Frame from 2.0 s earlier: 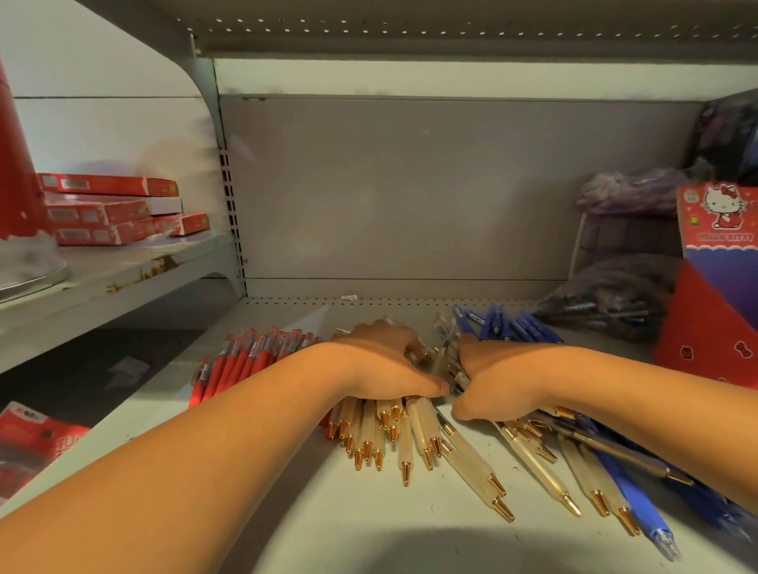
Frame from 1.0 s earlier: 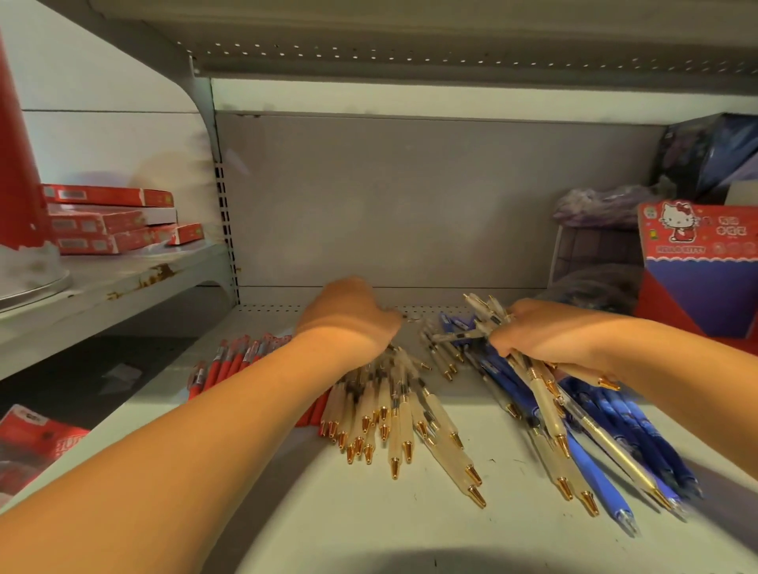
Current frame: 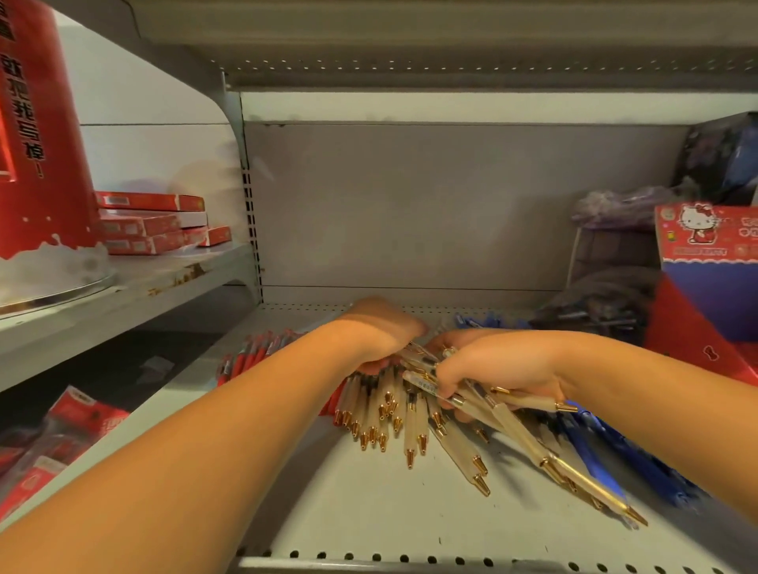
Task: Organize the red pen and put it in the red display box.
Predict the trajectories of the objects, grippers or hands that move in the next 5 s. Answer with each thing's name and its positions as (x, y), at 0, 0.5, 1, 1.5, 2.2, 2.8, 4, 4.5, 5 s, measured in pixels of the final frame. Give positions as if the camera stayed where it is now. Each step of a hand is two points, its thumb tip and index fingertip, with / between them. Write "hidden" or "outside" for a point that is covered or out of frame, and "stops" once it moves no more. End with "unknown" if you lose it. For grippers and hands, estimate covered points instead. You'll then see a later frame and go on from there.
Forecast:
handful of cream pens with gold tips: (503, 412) (496, 388) (545, 383) (446, 357) (428, 327) hidden hidden hidden hidden
left hand: (425, 324)/(405, 342) (415, 326)/(410, 324) (386, 312)/(387, 317) (375, 311)/(383, 319) (419, 304)/(423, 315) (385, 363)/(372, 365) (431, 360)/(386, 368) (414, 329)/(382, 352) (410, 360)/(402, 362)
right hand: (436, 398)/(420, 382) (416, 360)/(428, 390) (480, 362)/(492, 374) (407, 327)/(404, 332) (396, 284)/(393, 285) (445, 358)/(433, 354) (473, 388)/(470, 386) (430, 343)/(432, 350) (432, 475)/(451, 435)

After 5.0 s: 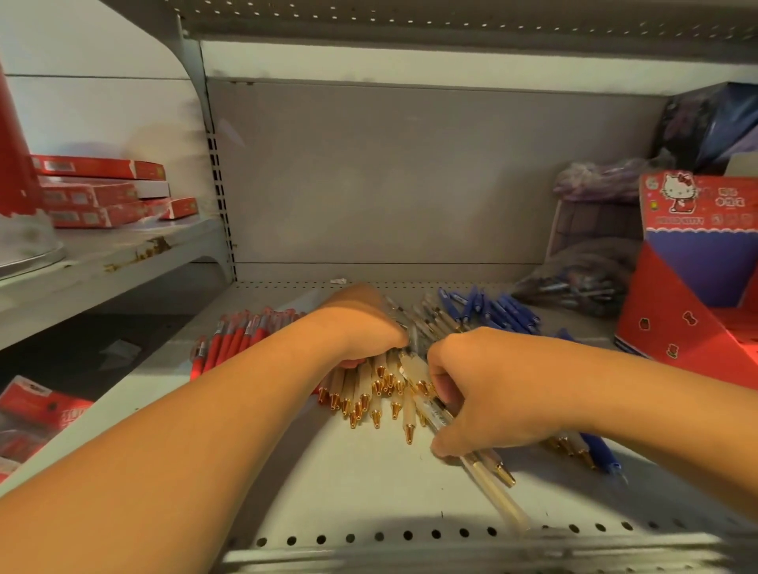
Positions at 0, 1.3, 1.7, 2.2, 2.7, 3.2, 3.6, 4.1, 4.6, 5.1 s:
pile of cream pens with gold tips: (373, 379) (403, 390) (401, 390) (402, 383) (398, 382) (404, 377) (403, 378) (406, 381) (411, 377) (411, 377)
left hand: (400, 334)/(391, 337) (456, 342)/(432, 311) (443, 346)/(424, 334) (453, 343)/(436, 317) (443, 346)/(431, 317) (448, 332)/(439, 332) (447, 332)/(434, 337) (452, 333)/(449, 322) (451, 328)/(438, 324) (442, 327)/(431, 307)
right hand: (430, 449)/(446, 408) (485, 382)/(498, 376) (460, 371)/(463, 369) (452, 463)/(438, 380) (443, 440)/(426, 345) (466, 448)/(426, 364) (471, 451)/(424, 355) (472, 460)/(425, 356) (470, 457)/(437, 377) (473, 461)/(440, 373)

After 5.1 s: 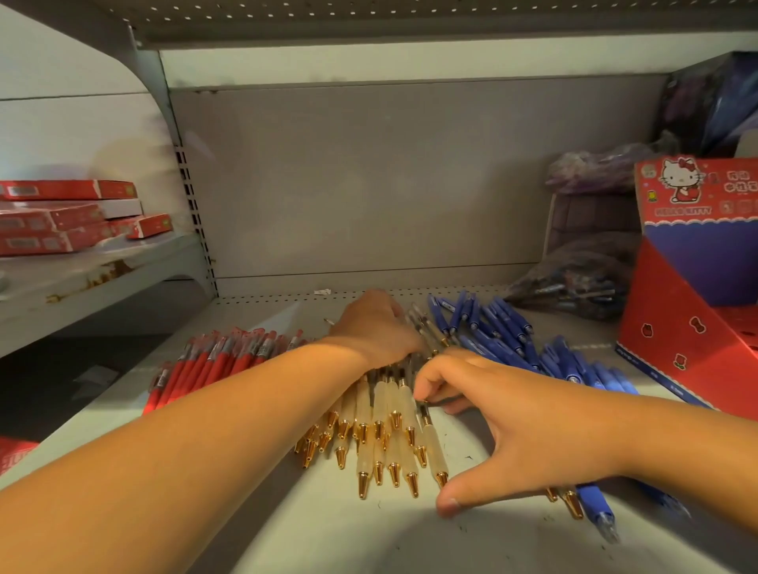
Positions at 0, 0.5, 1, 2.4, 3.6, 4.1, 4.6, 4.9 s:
pile of cream pens with gold tips: (373, 408) (363, 404) (365, 416) (381, 425) (376, 415) (384, 415) (393, 413) (391, 412)
cream pen with gold tip: hidden hidden hidden (356, 308) (484, 394) (471, 440) (457, 447) (460, 459)
left hand: (421, 342)/(409, 320) (380, 269)/(374, 241) (410, 348)/(396, 323) (416, 370)/(404, 342) (422, 355)/(406, 328) (460, 360)/(440, 338) (467, 372)/(444, 352) (452, 377)/(431, 363)
right hand: (437, 513)/(404, 403) (438, 508)/(381, 404) (443, 502)/(392, 395) (354, 344)/(370, 313) (420, 363)/(414, 369) (477, 426)/(460, 414) (447, 519)/(455, 436) (457, 510)/(453, 428)

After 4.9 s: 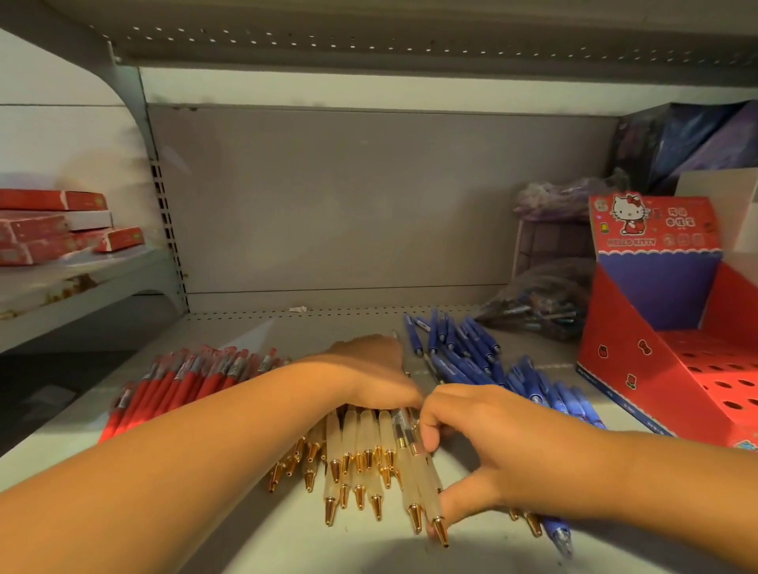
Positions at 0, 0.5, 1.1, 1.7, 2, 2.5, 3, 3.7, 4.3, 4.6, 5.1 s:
pair of cream pens with gold tips: (492, 469) (492, 469) (492, 469) (492, 469) (492, 469) (506, 488) (500, 440) (415, 442) hidden hidden hidden
left hand: (423, 397)/(403, 383) (424, 395)/(430, 399) (434, 425)/(413, 407) (446, 417)/(431, 388) (448, 407)/(448, 393) (446, 402)/(435, 400) (439, 403)/(430, 377) (426, 347)/(432, 357) (392, 366)/(412, 364) (409, 369)/(402, 370) (401, 348)/(389, 369)
right hand: (422, 531)/(420, 449) (392, 342)/(402, 348) (433, 373)/(435, 374) (429, 414)/(438, 403) (446, 386)/(457, 408) (480, 434)/(498, 434) (458, 427)/(475, 428) (391, 412)/(407, 380) (441, 549)/(382, 399) (452, 558)/(385, 386) (374, 563)/(356, 395)

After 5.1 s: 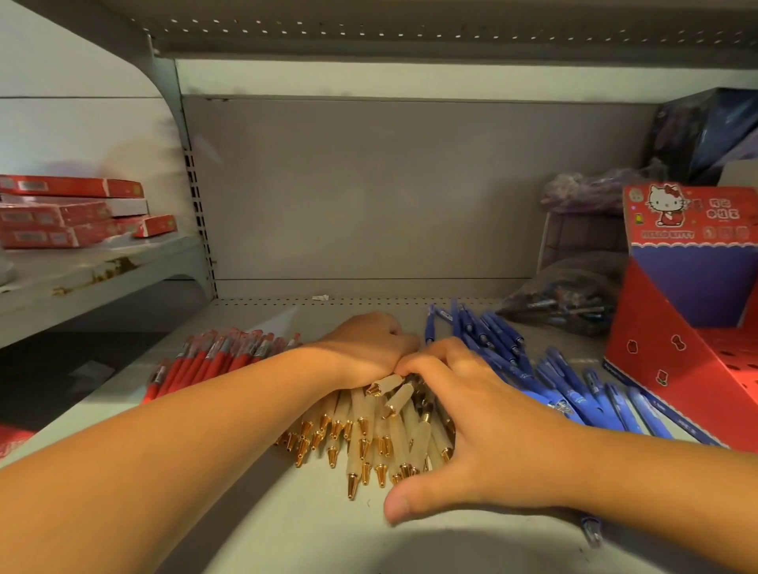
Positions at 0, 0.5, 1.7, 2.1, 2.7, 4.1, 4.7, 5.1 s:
pile of cream pens with gold tips: (370, 414) (367, 416) (384, 413) (386, 416) (364, 406) (390, 429) (389, 422) (389, 422)
pair of blue pens: hidden hidden hidden hidden (494, 393) (476, 391) (479, 424) (478, 424)
left hand: (423, 336)/(410, 356) (423, 340)/(423, 346) (442, 354)/(436, 352) (434, 352)/(433, 344) (427, 327)/(421, 356) (475, 404)/(451, 415) (491, 404)/(499, 404) (487, 398)/(496, 397)
right hand: (397, 533)/(380, 377) (390, 485)/(376, 402) (443, 501)/(422, 400) (417, 544)/(399, 372) (346, 489)/(371, 350) (474, 398)/(487, 389) (466, 299)/(474, 306) (452, 317)/(468, 314)

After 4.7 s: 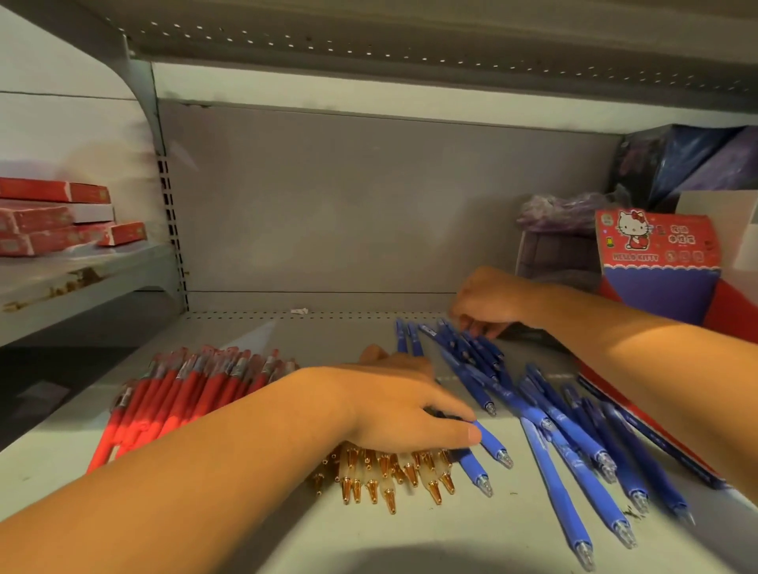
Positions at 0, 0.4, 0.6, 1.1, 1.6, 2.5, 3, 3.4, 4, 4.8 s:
pair of blue pens: (468, 444) (466, 444) (463, 444) (459, 446) (459, 442) (461, 444) (461, 451) (462, 459) stops
bunch of blue pens: (462, 347) (458, 347) (461, 350) (455, 343) (448, 344) (450, 334) (481, 419) (476, 420) (480, 423) (487, 434)
left hand: (481, 425)/(486, 423) (476, 418)/(483, 416) (471, 413)/(468, 431) (475, 418)/(470, 429) (475, 408)/(464, 428) (473, 411)/(456, 432) (440, 383)/(450, 396) (449, 367)/(436, 361) (469, 382)/(455, 376) (494, 395)/(469, 392)
right hand: (450, 315)/(457, 322) (435, 332)/(450, 330) (443, 340)/(452, 337) (437, 321)/(432, 306) (426, 330)/(434, 337) (412, 322)/(416, 335) (456, 386)/(450, 403) (492, 430)/(475, 404) (473, 412)/(478, 386) (505, 486)/(468, 419)

